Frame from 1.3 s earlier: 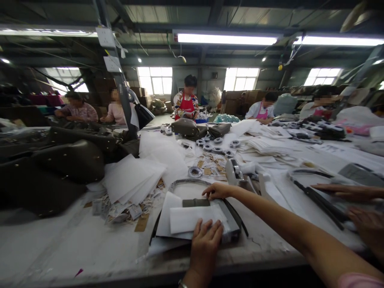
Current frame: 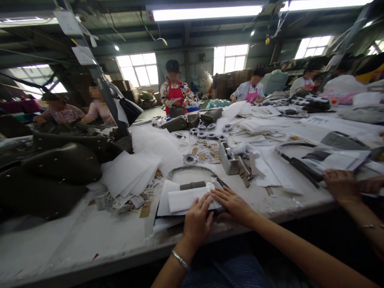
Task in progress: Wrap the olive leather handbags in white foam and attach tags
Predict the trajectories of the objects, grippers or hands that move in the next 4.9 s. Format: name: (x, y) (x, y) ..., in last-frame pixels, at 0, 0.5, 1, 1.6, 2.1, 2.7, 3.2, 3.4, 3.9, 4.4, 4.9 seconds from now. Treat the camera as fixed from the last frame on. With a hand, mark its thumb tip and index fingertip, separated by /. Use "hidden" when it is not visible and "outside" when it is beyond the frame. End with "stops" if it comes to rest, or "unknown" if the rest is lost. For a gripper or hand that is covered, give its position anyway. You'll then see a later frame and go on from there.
olive leather handbag wrapped in white foam: (190, 200) (194, 200) (195, 199) (202, 201) (199, 194) (198, 196) (199, 195) (199, 194) (198, 192) (197, 190) (195, 190)
clear tape strip: (212, 192) (215, 195) (216, 194) (221, 193) (217, 181) (218, 187) (218, 187) (219, 185) (215, 181) (214, 179) (210, 178)
clear tape strip: hidden hidden hidden hidden hidden (263, 175) (263, 175) (267, 174) (260, 196) (230, 201) (216, 230)
left hand: (210, 212)/(214, 198) (185, 215)/(194, 203) (175, 214)/(189, 203) (187, 223)/(194, 208) (181, 222)/(185, 206) (181, 221)/(188, 209) (181, 221)/(189, 209) (182, 220)/(189, 209) (185, 219)/(186, 203) (183, 219)/(184, 202) (183, 216)/(182, 199)
right hand: (219, 219)/(210, 196) (229, 213)/(215, 210) (214, 217)/(213, 215) (201, 221)/(197, 218) (203, 220)/(198, 210) (267, 182)/(265, 175) (270, 177)/(265, 172) (275, 180)/(271, 180) (258, 209)/(255, 211) (237, 198)/(234, 198) (211, 241)/(206, 243)

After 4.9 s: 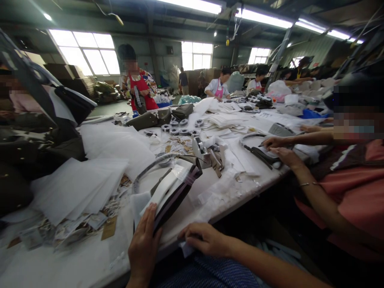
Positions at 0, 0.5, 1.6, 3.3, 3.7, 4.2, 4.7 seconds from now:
olive leather handbag wrapped in white foam: (169, 192) (170, 190) (146, 184) (175, 205) (174, 208) (182, 204) (183, 205)
clear tape strip: (184, 176) (184, 173) (153, 160) hidden hidden hidden (204, 194)
clear tape strip: (193, 229) (212, 225) (212, 225) hidden (150, 177) (151, 193) (167, 220)
left hand: (158, 223)/(154, 206) (157, 224)/(153, 207) (131, 220)/(115, 206) (166, 232)/(174, 219) (166, 231)/(175, 218) (165, 231)/(174, 217) (164, 235)/(164, 224)
right hand: (188, 243)/(184, 245) (229, 183)/(236, 175) (161, 187)/(156, 176) (155, 176)/(157, 176) (150, 171)/(151, 172) (147, 199)/(150, 202) (171, 231)/(163, 238)

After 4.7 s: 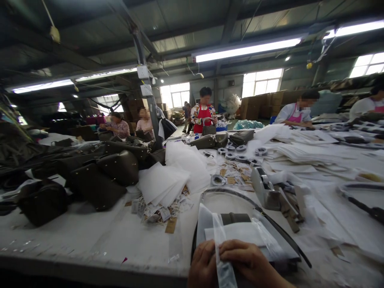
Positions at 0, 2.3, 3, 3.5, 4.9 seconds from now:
olive leather handbag wrapped in white foam: (243, 238) (245, 235) (237, 234) (228, 234) (236, 234)
clear tape strip: (221, 246) (224, 227) (229, 266) (219, 217) (217, 233)
left hand: (219, 259)/(219, 248) (221, 257)/(221, 244) (220, 264)/(218, 243) (215, 259)/(217, 241) (220, 263)/(219, 243)
right hand: (228, 260)/(219, 261) (218, 249)/(212, 237) (221, 249)/(217, 245) (217, 202)/(218, 202) (224, 262)/(218, 263)

